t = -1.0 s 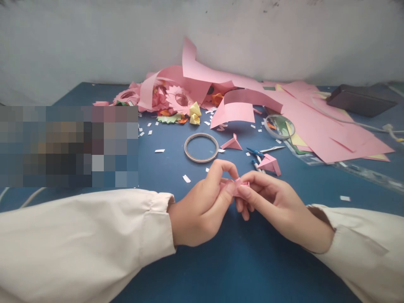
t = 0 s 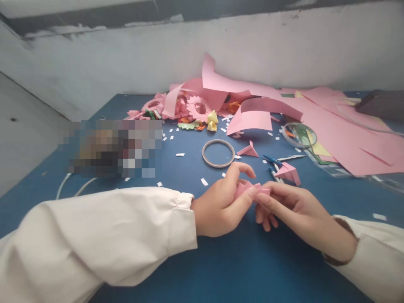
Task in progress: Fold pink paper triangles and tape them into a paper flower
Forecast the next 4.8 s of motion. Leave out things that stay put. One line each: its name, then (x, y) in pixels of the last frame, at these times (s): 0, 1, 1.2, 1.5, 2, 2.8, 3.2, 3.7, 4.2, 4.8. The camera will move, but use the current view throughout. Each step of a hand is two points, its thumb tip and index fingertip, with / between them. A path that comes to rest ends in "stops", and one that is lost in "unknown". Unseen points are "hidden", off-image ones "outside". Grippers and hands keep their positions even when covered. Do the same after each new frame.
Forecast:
fan of joined pink paper triangles: (251, 190) (258, 187) (259, 184) (249, 190) stops
thin roll of tape: (218, 153) (218, 153) (218, 153) (218, 153) (227, 141) (245, 174) (246, 175) (248, 184) (228, 155) (227, 159)
left hand: (258, 189)/(258, 185) (251, 191)/(250, 184) (247, 196)/(249, 187) (237, 180)/(230, 179) (231, 150)/(227, 155) (257, 195)/(257, 190) (256, 194)/(253, 198) (260, 194)/(251, 207) (239, 157)/(236, 161) (251, 177)/(258, 188)
right hand: (257, 195)/(258, 208) (267, 187)/(262, 190) (273, 181)/(265, 185) (288, 169)/(283, 183) (273, 173)/(275, 172) (272, 198)/(262, 189) (271, 198)/(262, 195) (278, 221)/(266, 225) (264, 195)/(258, 163) (270, 205)/(251, 171)

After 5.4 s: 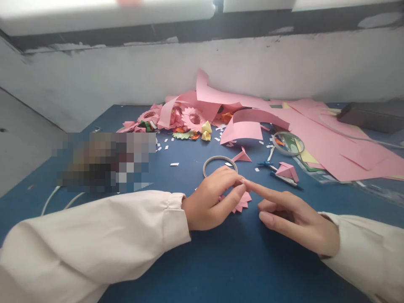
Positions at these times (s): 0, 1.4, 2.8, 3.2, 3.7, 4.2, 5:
left hand: (245, 188)/(247, 197) (241, 183)/(245, 194) (259, 200)/(260, 233) (261, 205)/(266, 226) (257, 204)/(257, 223) (245, 198)/(253, 202) (252, 192)/(247, 203)
right hand: (261, 212)/(239, 182) (258, 212)/(241, 176) (263, 207)/(259, 155) (259, 206)/(247, 161) (270, 193)/(254, 162) (269, 190)/(257, 169) (285, 205)/(278, 168)

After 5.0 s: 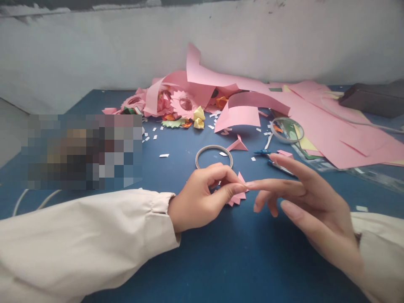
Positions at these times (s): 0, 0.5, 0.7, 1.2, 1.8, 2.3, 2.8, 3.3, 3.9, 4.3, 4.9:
left hand: (246, 186)/(241, 198) (245, 185)/(240, 198) (244, 187)/(240, 199) (241, 183)/(235, 194) (240, 186)/(237, 197) (239, 179)/(237, 187) (235, 187)/(235, 188) (243, 188)/(239, 188) (246, 196)/(239, 207) (248, 213)/(238, 218) (223, 192)/(237, 189)
right hand: (283, 200)/(277, 158) (281, 187)/(265, 153) (284, 188)/(267, 152) (274, 186)/(259, 152) (277, 179)/(250, 159) (277, 177)/(248, 161) (277, 172)/(251, 158) (277, 173)/(251, 159) (274, 176)/(253, 160) (268, 183)/(247, 176) (279, 184)/(247, 183)

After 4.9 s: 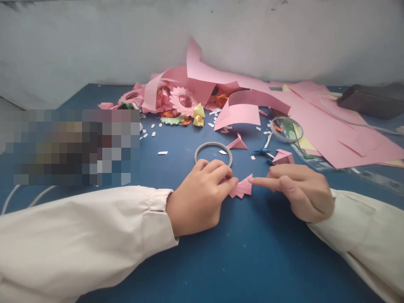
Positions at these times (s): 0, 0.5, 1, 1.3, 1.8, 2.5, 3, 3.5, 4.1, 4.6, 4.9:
fan of joined pink paper triangles: (241, 188) (245, 196) (242, 194) (242, 195) (239, 194) (230, 173) (229, 170) (225, 169) stops
left hand: (223, 190)/(237, 187) (239, 199)/(246, 197) (234, 198)/(244, 201) (232, 197)/(245, 203) (231, 193)/(239, 195) (237, 179)/(238, 201) (242, 176)/(237, 199) (236, 180)/(238, 194) (240, 181)/(236, 193) (236, 185)/(226, 196) (233, 171)/(233, 194)
right hand: (280, 183)/(247, 181) (279, 200)/(247, 196) (273, 201)/(244, 199) (268, 201)/(241, 199) (270, 198)/(240, 194) (259, 202)/(239, 187) (254, 201)/(238, 183) (257, 196)/(237, 182) (257, 196)/(236, 182) (257, 197)/(234, 184) (257, 198)/(236, 181)

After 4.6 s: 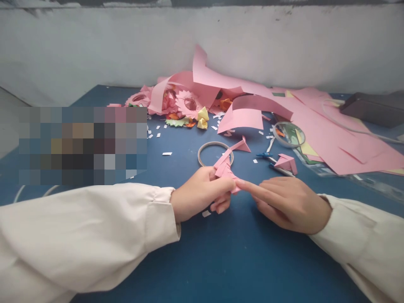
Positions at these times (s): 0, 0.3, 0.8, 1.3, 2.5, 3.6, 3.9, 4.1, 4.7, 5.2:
fan of joined pink paper triangles: (226, 170) (229, 170) (229, 170) (228, 169) (230, 174) (226, 169) (225, 167) (225, 167) (227, 168) (238, 166)
left hand: (238, 187)/(229, 197) (236, 173)/(236, 195) (241, 165)/(238, 193) (239, 188)/(236, 202) (237, 178)/(233, 202) (233, 164)/(234, 192) (233, 164)/(235, 194) (235, 164)/(236, 194) (240, 191)/(228, 196) (242, 188)/(229, 196)
right hand: (259, 199)/(237, 185) (259, 200)/(239, 182) (259, 200)/(241, 181) (260, 199)/(239, 182) (259, 202)/(236, 188) (254, 195)/(236, 177) (255, 196)/(235, 177) (253, 197)/(234, 179) (257, 199)/(235, 180) (263, 202)/(240, 183)

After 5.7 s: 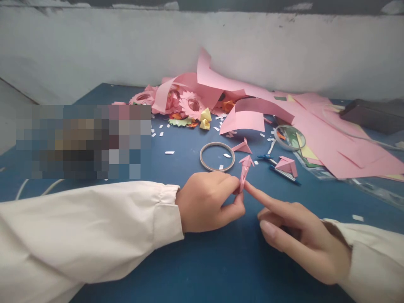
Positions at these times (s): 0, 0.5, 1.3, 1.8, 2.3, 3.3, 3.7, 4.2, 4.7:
fan of joined pink paper triangles: (245, 171) (246, 173) (248, 178) (248, 177) (250, 189) (244, 195) (237, 191) (238, 187) (234, 192)
folded pink paper triangle: (287, 167) (287, 167) (287, 167) (287, 167) (287, 167) (282, 166) (270, 160) (270, 173) (262, 178)
left hand: (239, 192)/(230, 202) (235, 192)/(226, 205) (234, 193)/(223, 203) (235, 192)/(223, 202) (244, 215)/(237, 218) (242, 200)/(249, 190) (228, 191)/(246, 184) (241, 192)/(230, 183) (244, 212)/(230, 188)
right hand: (265, 222)/(245, 184) (265, 207)/(246, 182) (265, 196)/(247, 187) (267, 198)/(248, 189) (260, 204)/(248, 199) (285, 162)/(297, 173) (272, 167)/(277, 172) (265, 174)/(262, 183) (251, 184)/(254, 198)

